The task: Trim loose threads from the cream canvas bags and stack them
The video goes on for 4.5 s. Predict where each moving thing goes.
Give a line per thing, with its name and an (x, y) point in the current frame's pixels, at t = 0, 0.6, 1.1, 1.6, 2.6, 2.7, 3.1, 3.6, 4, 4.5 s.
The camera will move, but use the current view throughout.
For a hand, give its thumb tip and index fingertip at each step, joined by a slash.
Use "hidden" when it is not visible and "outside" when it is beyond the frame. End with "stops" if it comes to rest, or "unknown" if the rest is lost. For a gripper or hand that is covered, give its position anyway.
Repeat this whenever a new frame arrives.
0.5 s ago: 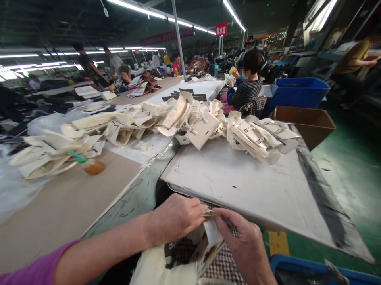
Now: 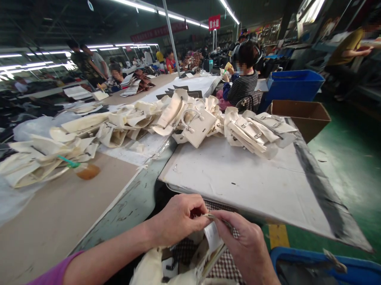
cream canvas bag: (182, 260) (180, 252) (183, 221) (203, 238) (201, 259) (200, 254) (191, 262) (190, 264) (192, 266) (199, 265)
left hand: (211, 218)/(205, 223) (215, 210)/(214, 211) (198, 176)/(195, 186) (189, 207)/(183, 223) (167, 222)/(168, 230) (168, 222)/(177, 223) (173, 223)/(174, 218) (166, 224)/(167, 235) (172, 229)/(183, 225) (191, 227)/(189, 233)
right hand: (219, 222)/(211, 217) (220, 209)/(216, 209) (210, 267)/(196, 248) (216, 249)/(224, 262) (234, 230)/(220, 224) (228, 233)/(215, 226) (221, 245)/(211, 238) (221, 241)/(212, 233) (222, 241)/(213, 231) (221, 246)/(208, 226)

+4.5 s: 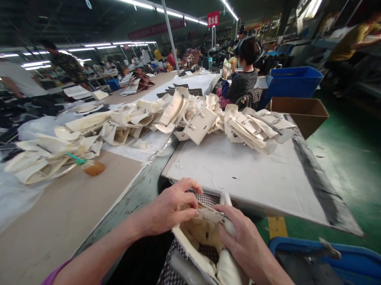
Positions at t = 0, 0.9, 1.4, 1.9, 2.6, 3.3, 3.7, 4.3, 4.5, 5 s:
left hand: (197, 212)/(195, 217) (200, 208)/(196, 211) (200, 209)/(190, 204) (186, 222)/(187, 206) (186, 230)/(191, 218) (188, 225)/(194, 217) (186, 220)/(191, 216) (185, 220)/(191, 213) (185, 224)/(188, 213) (194, 226)/(191, 218)
right hand: (224, 229)/(211, 213) (217, 220)/(209, 211) (217, 223)/(207, 221) (206, 217)/(199, 214) (203, 218)/(191, 217) stops

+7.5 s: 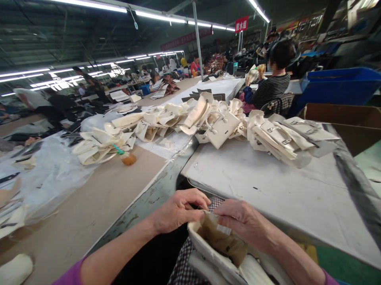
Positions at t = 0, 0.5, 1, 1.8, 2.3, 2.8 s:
cream canvas bag: (227, 252) (226, 253) (227, 254) (230, 253) (240, 262) (231, 255)
left hand: (204, 216)/(208, 216) (210, 219)/(211, 218) (213, 216)/(216, 221) (224, 214)/(222, 222) (233, 215)/(227, 220) (217, 211)/(216, 219)
right hand: (215, 219)/(217, 228) (217, 220)/(215, 228) (223, 226)/(224, 231) (239, 230)/(230, 239) (234, 231)/(232, 232) (228, 219)/(230, 229)

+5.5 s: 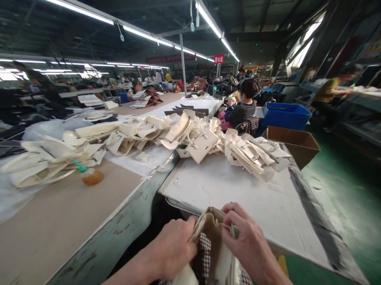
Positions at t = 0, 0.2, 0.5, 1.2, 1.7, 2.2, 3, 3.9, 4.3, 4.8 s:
cream canvas bag: (211, 253) (205, 251) (201, 248) (208, 255) (210, 250) (213, 249) (215, 261) (217, 249) stops
left hand: (189, 241)/(195, 240) (188, 240)/(201, 222) (200, 222)/(216, 212) (211, 222)/(217, 223) (213, 217)/(216, 222) (215, 210)/(213, 216) (212, 215)/(215, 221) (212, 212)/(213, 216) stops
right hand: (227, 225)/(227, 233) (222, 226)/(214, 227) (219, 224)/(210, 225) (223, 222)/(215, 224) (222, 223)/(220, 214) (222, 222)/(218, 214) (224, 215)/(218, 215) (224, 219)/(216, 214) (224, 219)/(216, 212) (218, 229)/(215, 213)

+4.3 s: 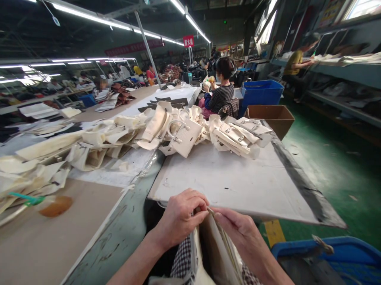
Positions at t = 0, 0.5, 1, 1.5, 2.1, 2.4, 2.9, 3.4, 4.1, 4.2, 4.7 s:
cream canvas bag: (213, 253) (213, 252) (212, 252) (216, 251) (215, 256) (216, 259) (215, 266) (210, 281) (213, 277) (213, 277) (216, 276)
left hand: (204, 211)/(205, 216) (205, 210)/(204, 215) (205, 210)/(207, 215) (208, 209)/(209, 216) (205, 210)/(206, 209) (206, 211)/(205, 204) (200, 247)/(204, 221) (206, 240)/(218, 224) (211, 234)/(216, 234) (214, 235)/(220, 235) (216, 226)/(217, 235)
right hand: (217, 216)/(207, 210) (212, 228)/(206, 211) (214, 214)/(205, 210) (214, 214)/(207, 213) (214, 215)/(209, 220) (210, 217)/(208, 219) (213, 214)/(205, 217) (228, 225)/(224, 232) (230, 224)/(220, 226) (231, 225)/(220, 226) (229, 223)/(223, 227)

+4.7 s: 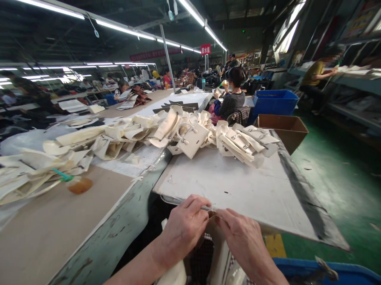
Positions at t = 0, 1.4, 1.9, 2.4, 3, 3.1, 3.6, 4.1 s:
cream canvas bag: (204, 257) (193, 279) (199, 280) (193, 272) (204, 277) (206, 277) (192, 268) (193, 265)
left hand: (208, 216)/(209, 224) (200, 249)/(196, 220) (188, 252)/(194, 254) (198, 223)/(191, 229) (185, 261)/(182, 269) (185, 266)/(182, 270) (172, 226)/(184, 218) (185, 223)/(191, 219)
right hand: (222, 218)/(216, 222) (213, 220)/(204, 217) (216, 221)/(210, 223) (208, 216)/(202, 218) (195, 211)/(190, 215) (189, 214)/(184, 217) (192, 227)/(195, 218) unknown

